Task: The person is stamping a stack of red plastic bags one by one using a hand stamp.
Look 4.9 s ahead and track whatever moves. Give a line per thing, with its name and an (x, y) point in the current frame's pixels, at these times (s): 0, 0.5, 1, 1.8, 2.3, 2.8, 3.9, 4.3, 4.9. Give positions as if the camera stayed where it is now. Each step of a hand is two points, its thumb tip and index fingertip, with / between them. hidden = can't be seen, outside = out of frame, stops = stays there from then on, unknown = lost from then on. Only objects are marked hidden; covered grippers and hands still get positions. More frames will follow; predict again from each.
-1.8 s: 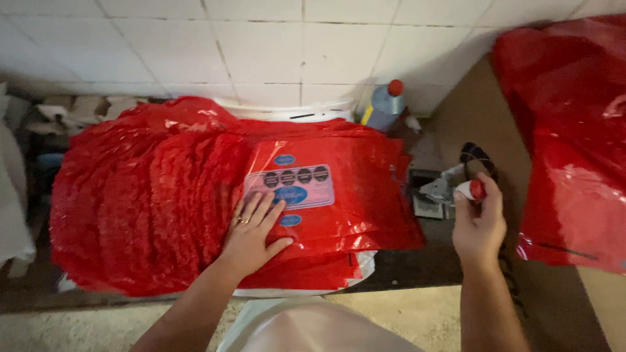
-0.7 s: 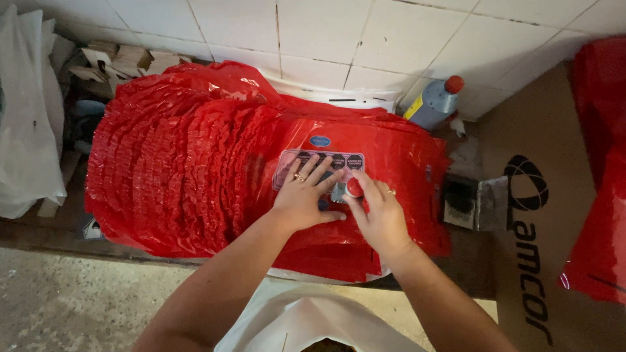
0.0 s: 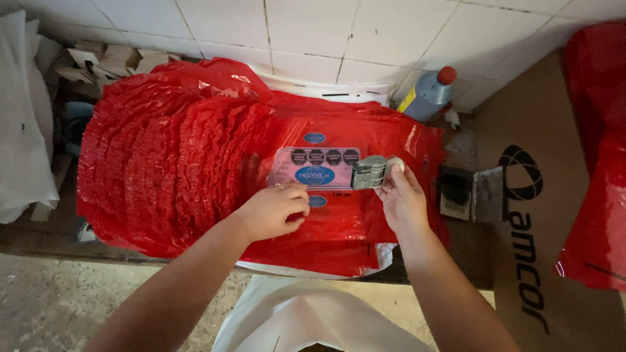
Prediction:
hand stamp with red and white handle: (377, 172) (356, 211) (375, 191) (352, 214) (405, 198) (352, 215) (344, 202) (464, 172) (473, 177)
bunch of red plastic bags with pink labels: (337, 178) (339, 164) (342, 170) (344, 165) (339, 158) (339, 155) (340, 155) (339, 158) (344, 161)
left hand: (304, 221)/(303, 215) (309, 184)/(307, 177) (301, 237)/(308, 218) (310, 202)/(310, 196) (311, 222)/(309, 215) (310, 190)/(308, 184) (308, 231)/(312, 217) (303, 220)/(295, 219) (302, 214)/(302, 209)
right hand: (397, 164)/(396, 162) (358, 215)/(369, 185) (384, 192)/(398, 164) (351, 222)/(360, 197) (418, 201)/(430, 175) (351, 224)/(363, 198) (343, 207)/(348, 180) (477, 180)/(502, 157) (473, 181)/(493, 162)

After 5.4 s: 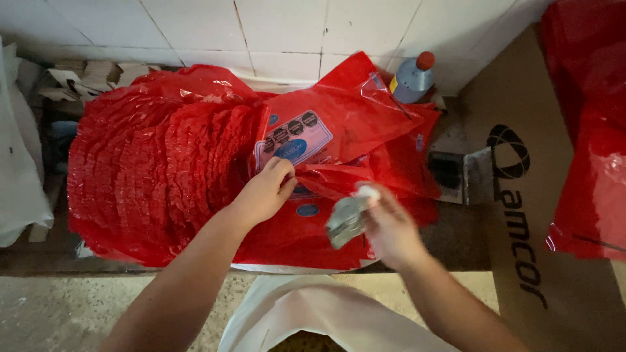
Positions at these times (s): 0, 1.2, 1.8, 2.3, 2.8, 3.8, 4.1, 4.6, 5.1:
hand stamp with red and white handle: (352, 214) (384, 183) (361, 170) (382, 187) (398, 196) (365, 221) (343, 194) (354, 180) (377, 206)
left hand: (297, 184)/(294, 180) (297, 219)/(292, 213) (338, 245)/(351, 227) (307, 225)/(304, 214) (304, 232)/(308, 208) (304, 203)/(301, 200) (296, 191)/(294, 189) (300, 229)/(303, 211) (303, 202)/(300, 201)
right hand: (370, 200)/(369, 186) (401, 178)/(406, 155) (382, 160)/(384, 139) (401, 179)/(404, 157) (417, 192)/(412, 178) (380, 208)/(372, 191) (345, 201)/(347, 171) (363, 177)/(370, 151) (397, 195)/(396, 176)

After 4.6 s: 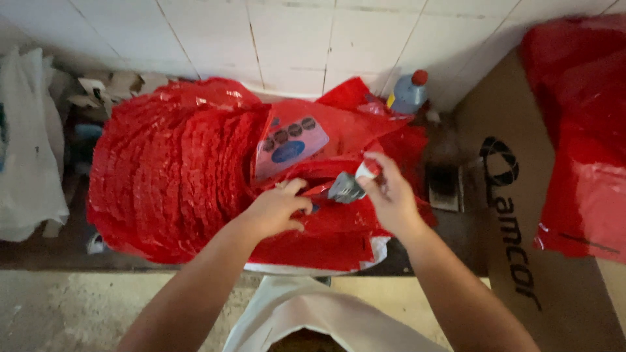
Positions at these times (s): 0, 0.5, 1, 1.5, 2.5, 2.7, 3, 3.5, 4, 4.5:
hand stamp with red and white handle: (354, 182) (375, 207) (335, 190) (356, 175) (373, 170) (372, 195) (332, 192) (339, 181) (477, 148) (461, 159)
left hand: (303, 230)/(305, 213) (306, 203)/(303, 202) (290, 204)/(297, 207) (304, 218)/(302, 209) (307, 218)/(305, 211) (303, 200)/(303, 196) (293, 183)/(294, 181) (303, 222)/(308, 205) (305, 205)/(302, 207) (303, 191)/(299, 189)
right hand: (363, 179)/(368, 155) (394, 195)/(394, 178) (338, 198)/(338, 169) (368, 171)/(374, 144) (386, 164)/(394, 143) (389, 186)/(389, 166) (335, 199)/(338, 171) (339, 178)/(342, 153) (490, 157)/(511, 130) (467, 163)/(481, 144)

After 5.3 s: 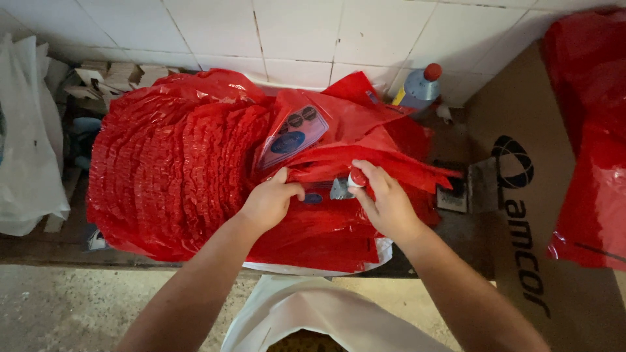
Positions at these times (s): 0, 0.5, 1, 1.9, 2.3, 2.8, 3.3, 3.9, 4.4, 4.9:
hand stamp with red and white handle: (348, 184) (362, 177) (348, 203) (354, 180) (374, 186) (329, 192) (369, 174) (336, 178) (332, 201) (349, 169)
left hand: (292, 194)/(299, 199) (304, 212)/(301, 204) (302, 193)/(299, 190) (307, 223)/(309, 210) (311, 203)/(308, 205) (307, 193)/(306, 182) (308, 194)/(307, 194) (298, 216)/(302, 202) (294, 175)/(295, 175) (300, 207)/(302, 196)
right hand: (349, 190)/(353, 162) (368, 180)/(375, 152) (365, 192)/(365, 169) (360, 184)/(365, 156) (389, 186)/(394, 160) (331, 197)/(334, 172) (382, 169)/(390, 146) (339, 180)/(343, 152) (335, 208)/(338, 182) (358, 170)/(366, 142)

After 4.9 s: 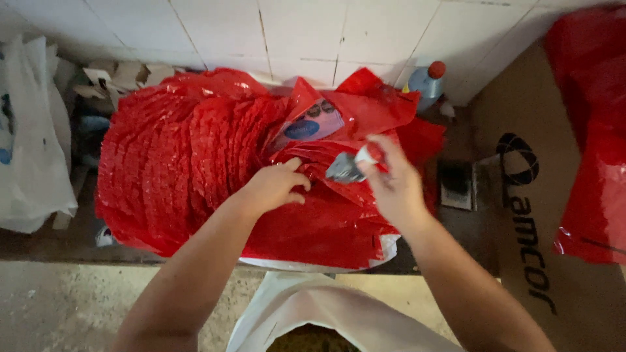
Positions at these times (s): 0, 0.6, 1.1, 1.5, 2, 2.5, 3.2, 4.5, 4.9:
hand stamp with red and white handle: (354, 163) (325, 184) (478, 139) (472, 161) (401, 179) (334, 179) (365, 170) (364, 170) (365, 163)
left hand: (305, 202)/(307, 191) (302, 179)/(301, 172) (284, 184)/(294, 192) (297, 215)/(303, 194) (303, 188)/(304, 188) (294, 190)/(290, 179) (302, 204)/(300, 195) (300, 188)/(298, 186) (304, 191)/(301, 189)
right hand: (363, 164)/(371, 137) (327, 192)/(328, 166) (492, 147)/(513, 121) (477, 163)/(492, 144) (422, 170)/(427, 153) (336, 182)/(339, 153) (379, 167)/(384, 143) (377, 166)/(382, 142) (381, 157)/(386, 135)

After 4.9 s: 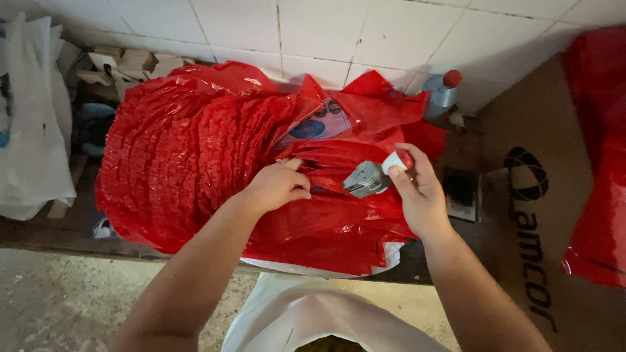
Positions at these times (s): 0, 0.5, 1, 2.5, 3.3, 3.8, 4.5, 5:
hand stamp with red and white handle: (378, 173) (375, 176) (367, 181) (369, 171) (482, 176) (354, 193) (358, 174) (355, 194)
bunch of red plastic bags with pink labels: (346, 139) (346, 138) (346, 138) (348, 140) (354, 151) (355, 141) (348, 138) (350, 139)
left hand: (311, 196)/(307, 193) (312, 202)/(307, 193) (304, 174)/(304, 176) (305, 209)/(306, 194) (303, 189)/(301, 186) (314, 202)/(311, 174) (307, 203)/(311, 191) (308, 176)/(301, 173)
right hand: (395, 169)/(401, 146) (392, 170)/(397, 148) (379, 180)/(385, 154) (378, 171)/(383, 141) (488, 181)/(501, 162) (371, 181)/(371, 161) (363, 178)/(369, 149) (360, 202)/(362, 175)

